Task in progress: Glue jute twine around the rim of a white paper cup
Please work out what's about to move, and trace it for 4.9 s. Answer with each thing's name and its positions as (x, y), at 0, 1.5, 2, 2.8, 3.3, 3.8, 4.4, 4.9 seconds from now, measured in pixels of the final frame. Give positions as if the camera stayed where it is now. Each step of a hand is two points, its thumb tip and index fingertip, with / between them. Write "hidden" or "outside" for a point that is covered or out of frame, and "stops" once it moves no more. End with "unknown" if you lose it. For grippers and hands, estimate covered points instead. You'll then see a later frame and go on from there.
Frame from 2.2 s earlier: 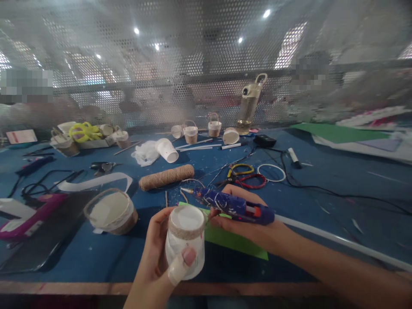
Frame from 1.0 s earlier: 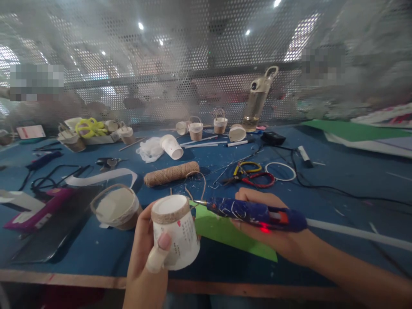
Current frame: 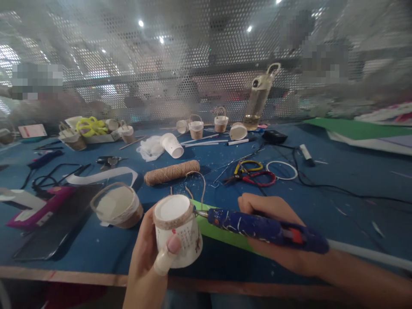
white paper cup with twine band: (178, 231) (193, 238) (193, 237) (191, 239) (194, 244) (198, 246) (198, 242) (195, 238)
blue hot glue gun: (260, 228) (249, 204) (246, 204) (257, 200) (250, 201) (245, 204) (246, 204) (246, 209)
left hand: (179, 222)/(168, 200) (196, 230)/(186, 204) (198, 232)/(186, 207) (196, 236)/(185, 208) (200, 238)/(189, 210) (208, 245)/(196, 215) (207, 238)/(191, 211) (209, 234)/(184, 198)
right hand: (242, 236)/(262, 228) (219, 223)/(220, 205) (219, 225)/(229, 214) (228, 234)/(237, 210) (220, 227)/(227, 210) (218, 235)/(228, 211) (217, 227)/(228, 211) (218, 236)/(231, 214)

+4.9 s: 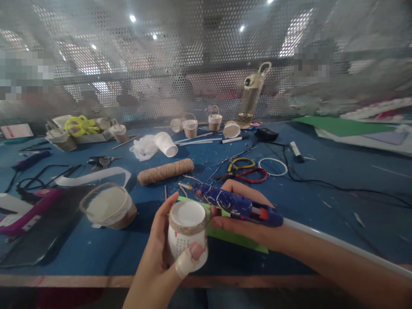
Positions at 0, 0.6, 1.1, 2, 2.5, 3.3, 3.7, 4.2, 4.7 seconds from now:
white paper cup with twine band: (188, 235) (183, 242) (176, 235) (170, 232) (171, 232) (170, 235) (182, 245) (179, 240) (180, 245)
blue hot glue gun: (236, 205) (238, 196) (255, 196) (256, 227) (257, 226) (258, 209) (252, 206) (249, 214) (242, 204)
left hand: (201, 231)/(177, 197) (193, 241)/(177, 208) (175, 233)/(168, 203) (172, 226)/(163, 201) (171, 224)/(164, 196) (165, 229)/(165, 202) (189, 244)/(184, 207) (176, 233)/(177, 204) (179, 239)/(180, 206)
right hand: (209, 232)/(222, 211) (212, 213)/(223, 204) (225, 201)/(237, 202) (235, 231)/(253, 225) (236, 233)/(255, 226) (231, 214)/(251, 218) (220, 215)/(232, 213) (218, 241)/(227, 220) (214, 239)/(224, 213)

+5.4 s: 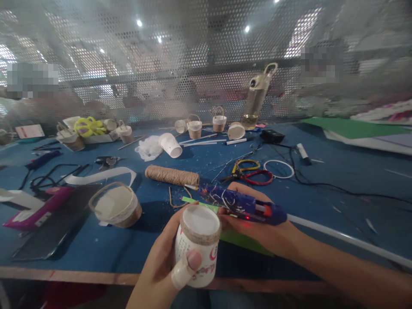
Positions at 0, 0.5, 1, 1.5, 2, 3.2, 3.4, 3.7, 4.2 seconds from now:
white paper cup with twine band: (198, 245) (198, 233) (188, 231) (173, 229) (172, 229) (177, 227) stops
blue hot glue gun: (241, 203) (242, 202) (247, 204) (253, 200) (257, 207) (260, 234) (260, 232) (259, 233) (256, 229)
left hand: (200, 242)/(196, 207) (193, 231)/(190, 206) (196, 228)/(176, 195) (171, 223)/(166, 197) (168, 223)/(163, 197) (177, 219)/(166, 199) (177, 219)/(168, 201) (181, 217)/(166, 199) (178, 220)/(165, 200)
right hand: (215, 230)/(230, 212) (213, 223)/(231, 211) (216, 220)/(228, 210) (223, 216)/(232, 206) (226, 226)/(246, 217) (238, 237)/(257, 234) (239, 232)/(258, 231) (239, 233)/(258, 230) (238, 229)/(258, 228)

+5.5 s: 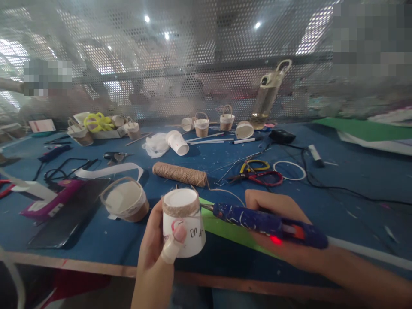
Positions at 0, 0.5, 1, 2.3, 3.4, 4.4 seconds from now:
white paper cup with twine band: (183, 222) (180, 221) (198, 227) (204, 235) (191, 232) (186, 230)
blue hot glue gun: (266, 223) (266, 216) (267, 208) (259, 206) (272, 214) (279, 242)
left hand: (183, 215)/(173, 195) (181, 213)/(171, 195) (204, 224)/(189, 199) (210, 227)/(202, 205) (184, 221)/(182, 196) (182, 216)/(173, 193)

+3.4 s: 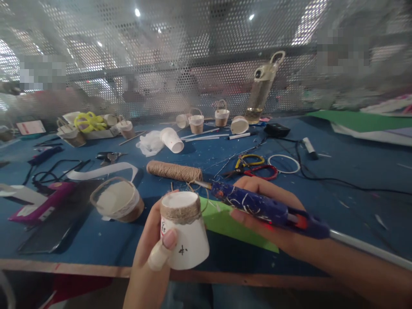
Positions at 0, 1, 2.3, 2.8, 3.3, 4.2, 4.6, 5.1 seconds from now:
white paper cup with twine band: (184, 230) (180, 228) (177, 226) (179, 223) (177, 228) (179, 233) (198, 241) (190, 230)
blue hot glue gun: (264, 208) (272, 235) (268, 229) (271, 233) (268, 228) (273, 204) (253, 199) (265, 208)
left hand: (175, 219)/(175, 194) (173, 215)/(167, 191) (176, 214)/(167, 194) (180, 214)/(167, 193) (176, 219)/(164, 192) (170, 219)/(170, 201) (199, 229)/(190, 204) (192, 216)/(174, 194)
right hand: (230, 213)/(246, 213) (246, 233)/(267, 231) (244, 227)/(269, 228) (247, 230)/(270, 230) (244, 228)/(267, 228) (238, 207)/(257, 214) (231, 213)/(232, 205) (235, 244)/(244, 217)

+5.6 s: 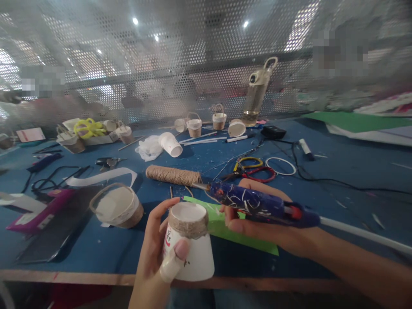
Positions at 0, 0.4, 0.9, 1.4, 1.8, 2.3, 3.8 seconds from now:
white paper cup with twine band: (189, 240) (191, 244) (194, 246) (197, 247) (198, 240) (192, 231) (187, 225)
blue hot glue gun: (261, 204) (257, 202) (250, 204) (246, 206) (245, 201) (254, 199) (234, 205)
left hand: (189, 227)/(172, 201) (189, 229)/(176, 203) (190, 231)/(180, 204) (197, 236)/(186, 203) (205, 239)/(188, 198) (203, 235)/(180, 204) (199, 228)/(179, 205)
right hand: (228, 233)/(236, 216) (224, 230)/(234, 211) (220, 236)/(230, 213) (218, 232)/(231, 213) (216, 223)/(229, 208) (227, 199)/(238, 200) (243, 212)/(232, 196)

